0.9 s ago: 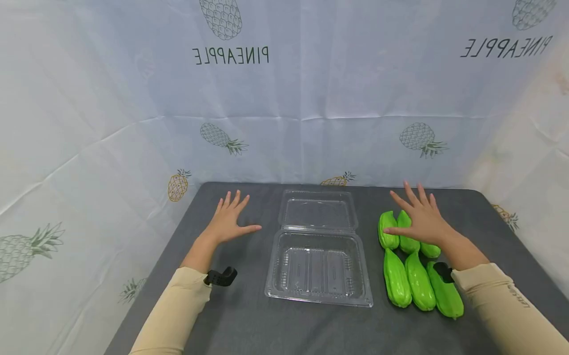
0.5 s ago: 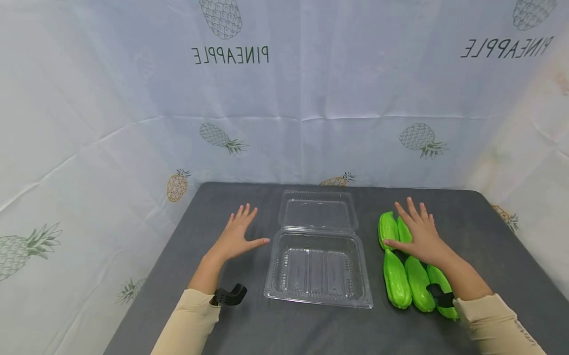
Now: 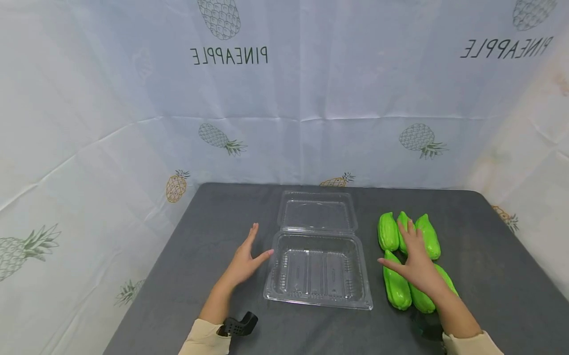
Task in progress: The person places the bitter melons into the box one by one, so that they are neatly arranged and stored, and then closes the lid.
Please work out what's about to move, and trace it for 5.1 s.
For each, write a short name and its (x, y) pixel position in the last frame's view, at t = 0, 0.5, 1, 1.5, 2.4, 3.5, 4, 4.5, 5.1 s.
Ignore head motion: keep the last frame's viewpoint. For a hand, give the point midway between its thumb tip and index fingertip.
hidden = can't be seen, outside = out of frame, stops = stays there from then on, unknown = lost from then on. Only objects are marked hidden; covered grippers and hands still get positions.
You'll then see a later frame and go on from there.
green bitter melon: (397, 282) (397, 282) (393, 279) (384, 283) (382, 282) (390, 269) (366, 253) (330, 247) (299, 248)
green bitter melon: (421, 292) (421, 292) (421, 292) (416, 281) stops
left hand: (264, 239) (269, 251) (274, 260) (276, 266) (277, 268) stops
right hand: (393, 242) (388, 259) (384, 267) (380, 275) (377, 275) (389, 256) (366, 241) (329, 237) (297, 238)

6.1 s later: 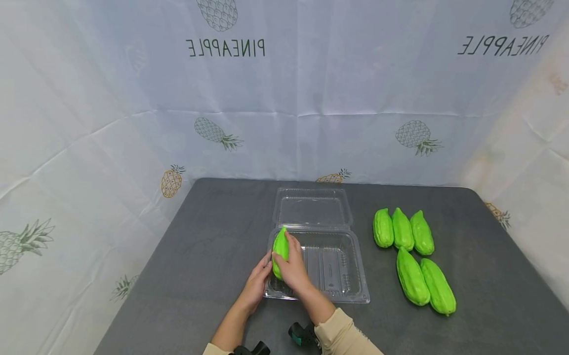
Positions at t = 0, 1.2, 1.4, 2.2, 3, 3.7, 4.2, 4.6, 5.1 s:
green bitter melon: (413, 277) (413, 277) (413, 277) (413, 277) (413, 277) (412, 276) (406, 274) (405, 274) (394, 278)
right hand: (278, 244) (282, 246) (285, 242) (324, 240) (389, 256) (409, 270) (403, 278) (401, 279) (390, 278)

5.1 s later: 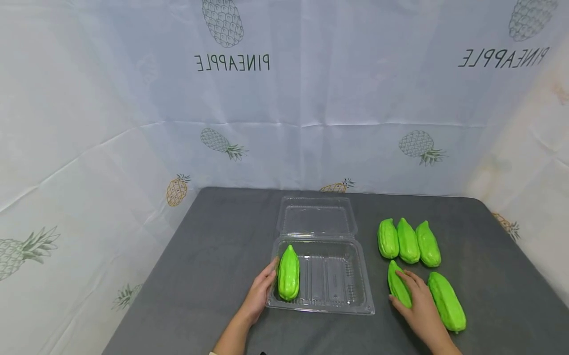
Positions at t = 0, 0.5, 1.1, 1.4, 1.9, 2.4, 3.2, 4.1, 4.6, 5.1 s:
green bitter melon: (400, 288) (397, 287) (397, 285) (397, 284) (387, 277) (364, 264) (335, 262) (308, 266) (305, 270) (305, 274)
right hand: (396, 289) (393, 287) (394, 282) (395, 275) (386, 260) (363, 251) (332, 249) (306, 255) (302, 259) (304, 260)

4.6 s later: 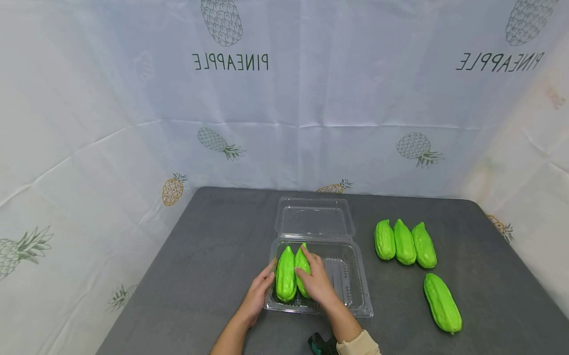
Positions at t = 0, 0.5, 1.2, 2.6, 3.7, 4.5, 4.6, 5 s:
right hand: (299, 260) (301, 261) (301, 267) (305, 264) (351, 260) (409, 262) (420, 262) (443, 266)

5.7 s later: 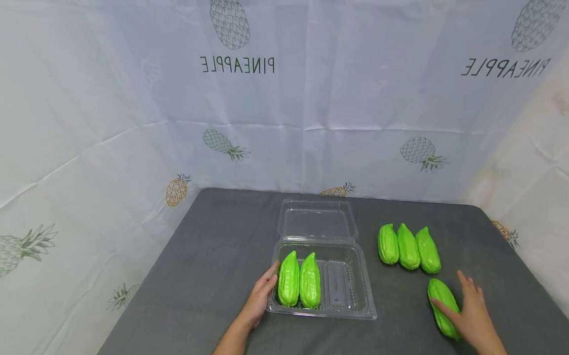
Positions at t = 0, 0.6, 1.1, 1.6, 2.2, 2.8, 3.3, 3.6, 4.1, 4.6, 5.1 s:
green bitter melon: (445, 309) (440, 307) (439, 303) (439, 302) (439, 297) (433, 292) (428, 288) (426, 284) (415, 276) (403, 270) (392, 265)
right hand: (451, 286) (437, 291) (429, 290) (429, 290) (434, 282) unknown

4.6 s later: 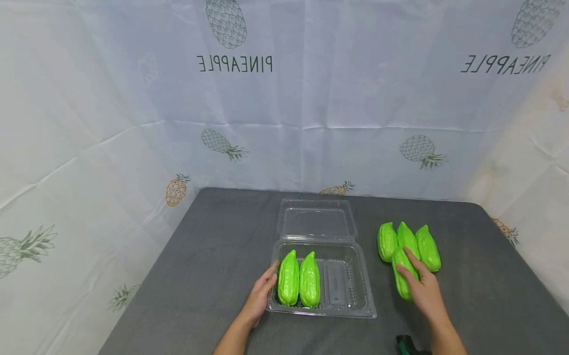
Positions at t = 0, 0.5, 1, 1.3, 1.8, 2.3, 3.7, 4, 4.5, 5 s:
green bitter melon: (400, 274) (387, 267) (368, 265) (365, 263) (354, 263) (344, 265) (324, 276) (324, 280) stops

